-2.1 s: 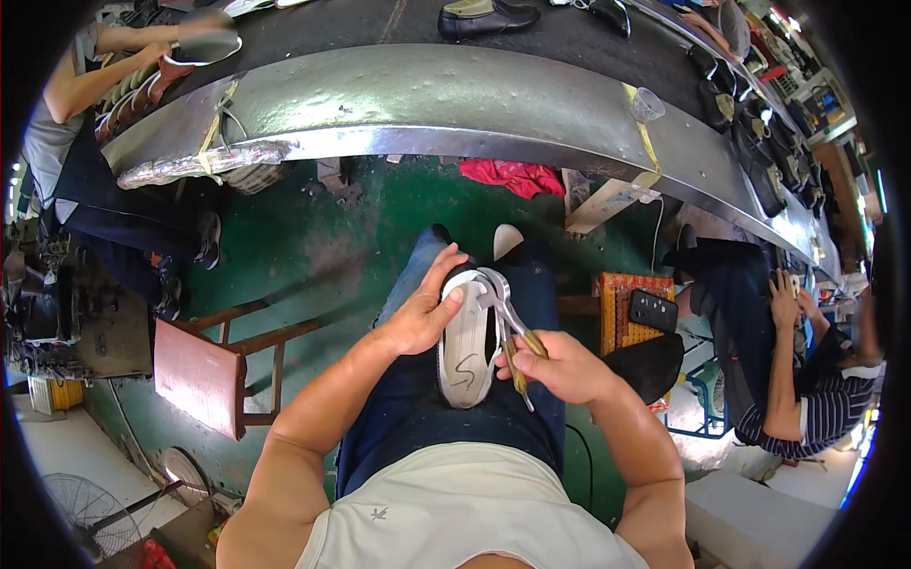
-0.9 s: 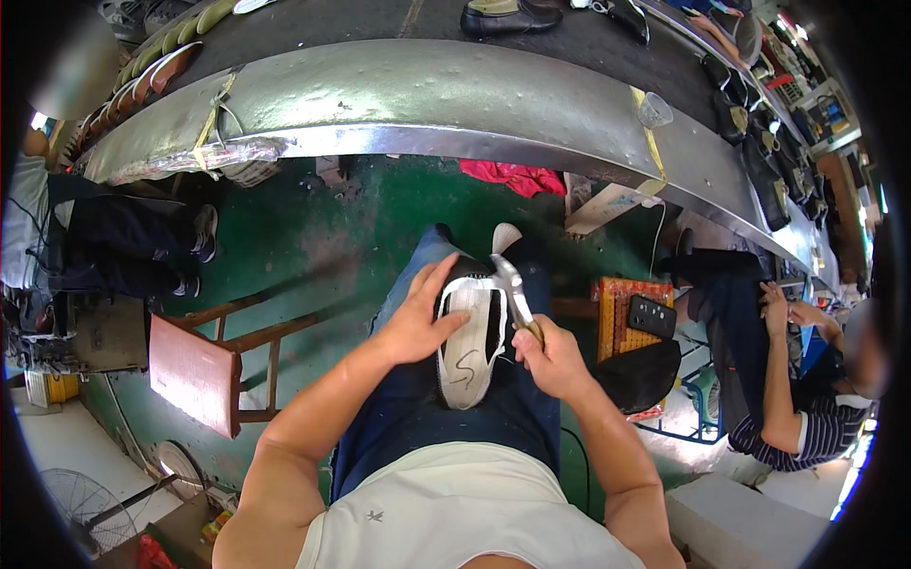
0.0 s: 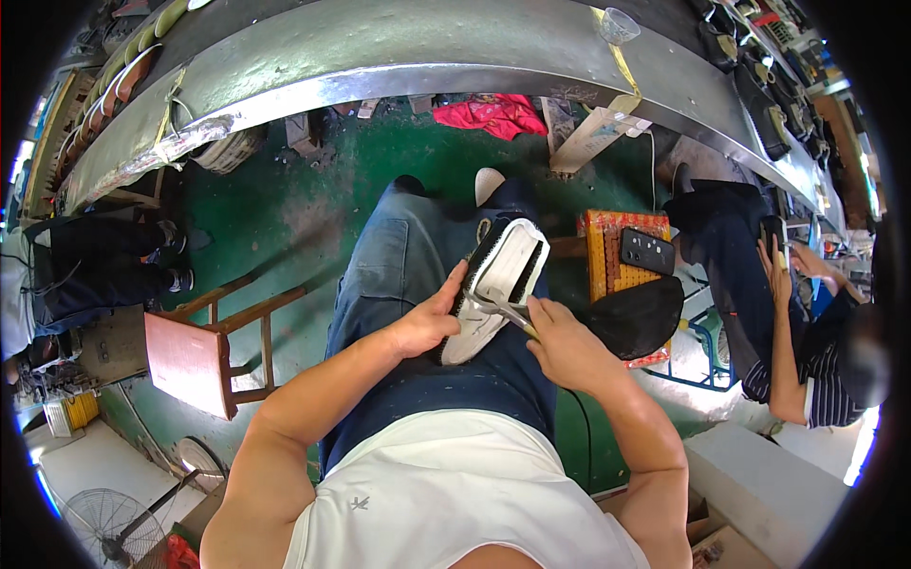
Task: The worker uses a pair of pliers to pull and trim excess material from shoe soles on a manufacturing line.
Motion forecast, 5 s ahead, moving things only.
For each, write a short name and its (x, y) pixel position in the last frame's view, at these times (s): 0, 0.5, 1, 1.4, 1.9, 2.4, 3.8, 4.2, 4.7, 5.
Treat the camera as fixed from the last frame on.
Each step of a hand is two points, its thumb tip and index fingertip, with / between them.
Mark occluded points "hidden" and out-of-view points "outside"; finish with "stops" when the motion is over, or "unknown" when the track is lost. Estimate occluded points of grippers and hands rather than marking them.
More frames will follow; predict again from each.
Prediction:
metal lasting pliers: (510, 314) (497, 300) (531, 265) (505, 257) (528, 291) (541, 293) (508, 313) (539, 266) (513, 322) (502, 315)
black shoe with white insole: (494, 289) (475, 276) (477, 275) (480, 278) (480, 278) (468, 285) stops
left hand: (462, 318)/(465, 267) (439, 260)/(447, 256) (467, 286)/(473, 247) (467, 298)/(463, 252) (451, 330)/(443, 261) (481, 207)/(477, 225) (479, 259)/(470, 245) (493, 263)/(475, 253) stops
right hand: (531, 340)/(533, 305) (510, 329)/(518, 299) (529, 294)/(535, 298) (514, 277)/(526, 276) (532, 314)/(527, 324) (539, 330)/(536, 323) (497, 320)/(491, 326) (539, 287)/(536, 306) (527, 345)/(540, 336) (510, 336)/(520, 317)

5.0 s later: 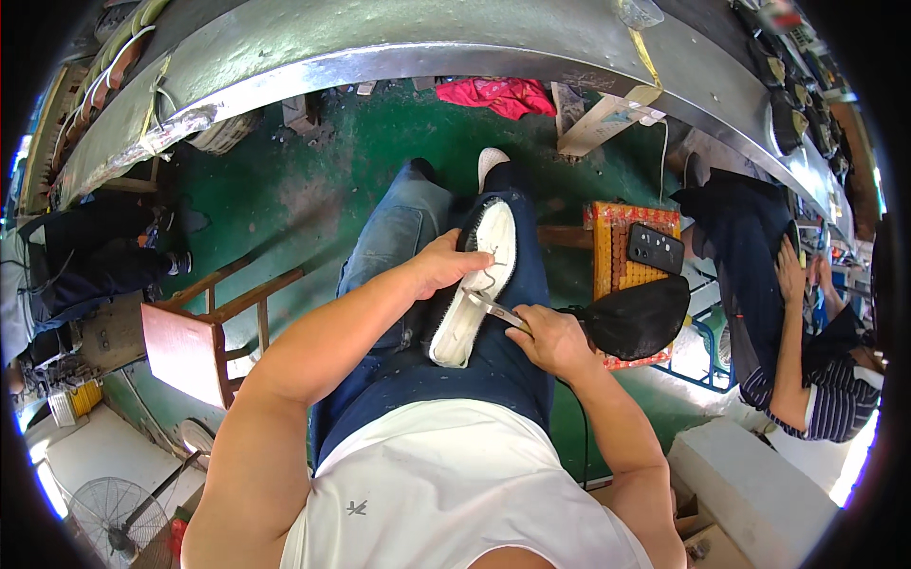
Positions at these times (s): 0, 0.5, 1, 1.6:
metal lasting pliers: (501, 313) (505, 348) (516, 356) (558, 288)
black shoe with white insole: (471, 282) (483, 285) (484, 288) (454, 267)
left hand: (493, 258)/(475, 243) (488, 289)/(469, 241) (466, 335)/(450, 269) (425, 302)/(432, 252)
right hand: (509, 336)/(520, 315) (513, 368)/(530, 362) (525, 369)/(536, 387) (554, 309)/(545, 322)

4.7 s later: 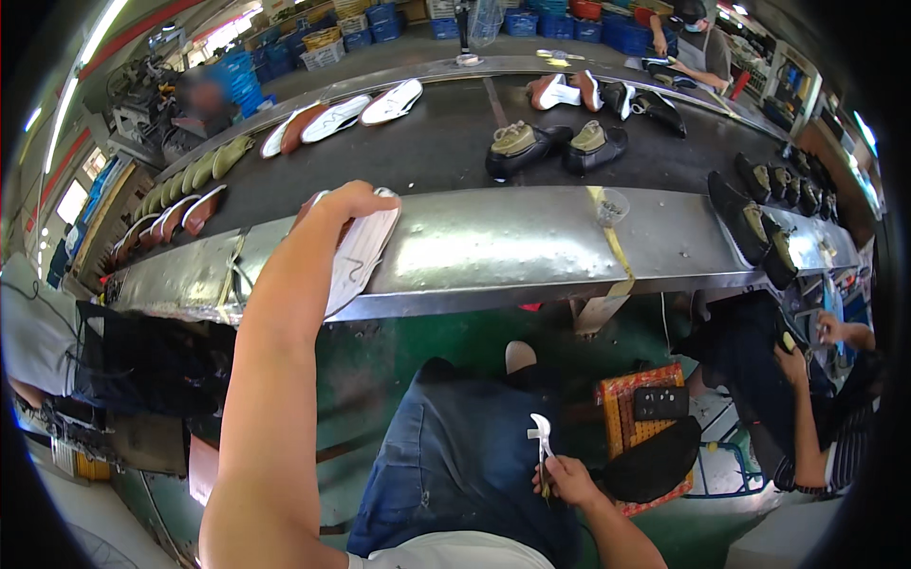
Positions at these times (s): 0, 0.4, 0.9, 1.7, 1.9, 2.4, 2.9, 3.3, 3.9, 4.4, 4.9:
metal lasting pliers: (542, 448) (552, 445) (518, 480) (503, 450) (500, 454) (500, 434) (532, 466) outside (566, 430) (577, 472) (529, 492)
brown shoe with white insole: (359, 253) (409, 366) (469, 480) (463, 469) (469, 467) (470, 467) (479, 508) (492, 538) (514, 462) (528, 464) (526, 464)
left hand: (399, 210)/(373, 199) (402, 326)/(405, 275) (468, 463)/(471, 415) (452, 441)/(459, 405) (458, 431)/(459, 402) (458, 441)/(457, 401) (485, 542)/(463, 470) outside/(505, 549) (489, 456)/(497, 444) (505, 494)/(510, 443) (489, 459)/(502, 450)
right hand: (549, 459)/(538, 472) (546, 476)/(542, 470) (522, 517)/(517, 502) (506, 471)/(512, 455) (510, 481)/(520, 467) (501, 463)/(516, 458) (495, 509)/(512, 472) outside/(530, 551) (531, 466)/(544, 455) (573, 503)/(579, 486) (547, 513)/(554, 501)

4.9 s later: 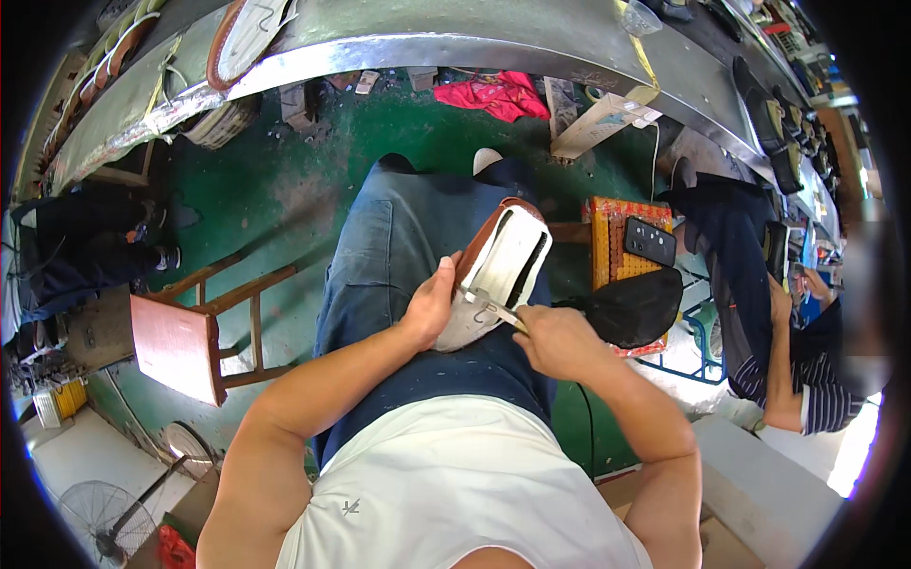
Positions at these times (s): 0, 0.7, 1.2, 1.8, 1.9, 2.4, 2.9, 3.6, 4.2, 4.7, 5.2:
metal lasting pliers: (498, 310) (528, 295) (526, 262) (563, 302) (570, 304) (526, 294) (505, 291) (549, 279) (531, 303) (496, 343) (494, 312)
brown shoe with white insole: (492, 276) (502, 269) (505, 268) (505, 251) (516, 247) (485, 280) stops
left hand: (451, 264)/(463, 257) (481, 292)/(493, 254) (478, 304)/(490, 257) (460, 294)/(475, 217) (499, 282)/(518, 190) (458, 244)/(481, 252) (476, 252)/(469, 229) (490, 269)/(508, 238) (488, 274)/(478, 235) (483, 294)/(471, 250) (472, 324)/(453, 258)
right hand: (519, 340)/(528, 326) (538, 324)/(545, 311) (530, 288)/(542, 284) (557, 324)/(541, 324) (563, 326)/(547, 323) (536, 322)/(539, 293) (505, 316)/(509, 305) (549, 292)/(534, 306) (538, 326)/(542, 338) (512, 365)/(524, 358) (517, 335)/(520, 333)

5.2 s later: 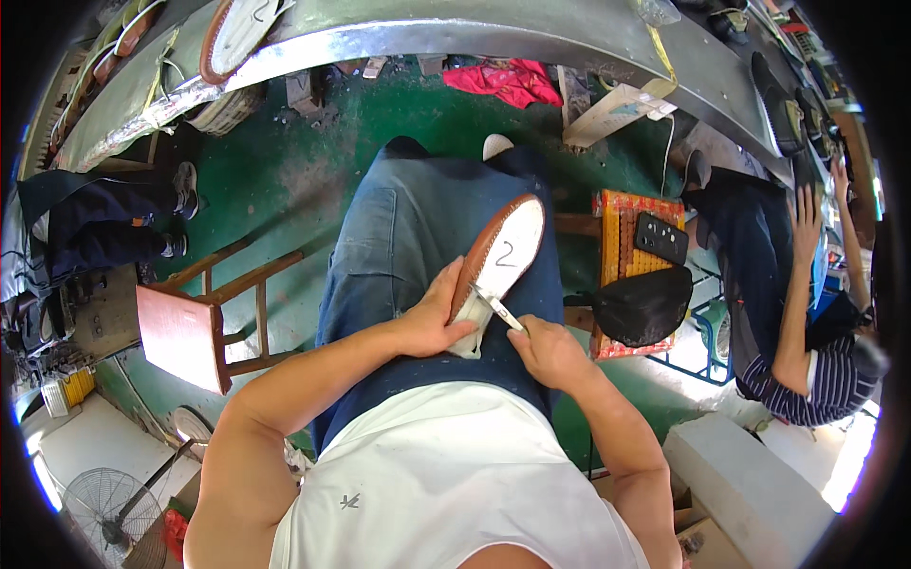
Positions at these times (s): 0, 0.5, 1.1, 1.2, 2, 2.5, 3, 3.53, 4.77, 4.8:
metal lasting pliers: (500, 309) (550, 292) (566, 238) (566, 241) (531, 289) (471, 293) (460, 243) (501, 337) (498, 354) (498, 354)
brown shoe with white insole: (494, 273) (470, 120) outside outside stops
brown shoe with white insole: (242, 33) (242, 33) (242, 33) (242, 33) (430, 269) (429, 281) (426, 259) (430, 240) (478, 244) (477, 247)
left hand: (477, 321)/(460, 252) (434, 107)/(449, 109) outside outside (422, 231)/(415, 168) (412, 252)/(413, 189) (398, 235)/(416, 168) (416, 211)/(409, 156) (486, 223)/(493, 172) (481, 222)/(488, 168)
right hand: (522, 334)/(526, 331) (559, 309)/(535, 322) (575, 257)/(548, 284) (572, 259)/(549, 282) (528, 330)/(525, 322) (486, 333)/(480, 316) (464, 254)/(466, 238) (521, 359)/(520, 323) (548, 242)/(556, 221) (550, 255)/(561, 230)

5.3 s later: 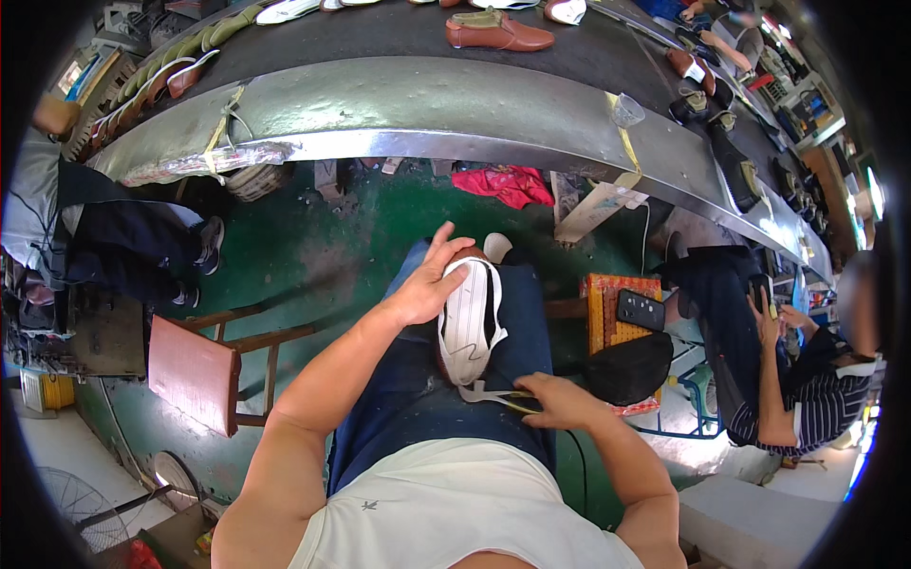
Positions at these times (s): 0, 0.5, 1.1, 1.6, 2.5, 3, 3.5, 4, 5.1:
metal lasting pliers: (498, 397) (495, 303) (488, 297) (500, 352) (533, 326) (552, 292) (534, 360) (509, 347) (527, 313)
brown shoe with white insole: (467, 317) (465, 315) (463, 313) (464, 306) (487, 354) (497, 306) (492, 336) stops
left hand: (465, 269)/(470, 241) (458, 268)/(465, 244) (455, 277)/(458, 242) (460, 270)/(457, 239) (487, 399)/(494, 360) (492, 321)/(481, 269) (475, 343)/(495, 312) (468, 313)/(477, 317) (471, 350)/(471, 319)
right hand: (525, 420)/(522, 390) (492, 323)/(484, 331) (498, 320)/(505, 308) (519, 368)/(519, 346) (503, 353)/(507, 325) (518, 328)/(526, 314) (537, 387)/(539, 374) (525, 380)/(533, 369) (530, 333)/(534, 330)

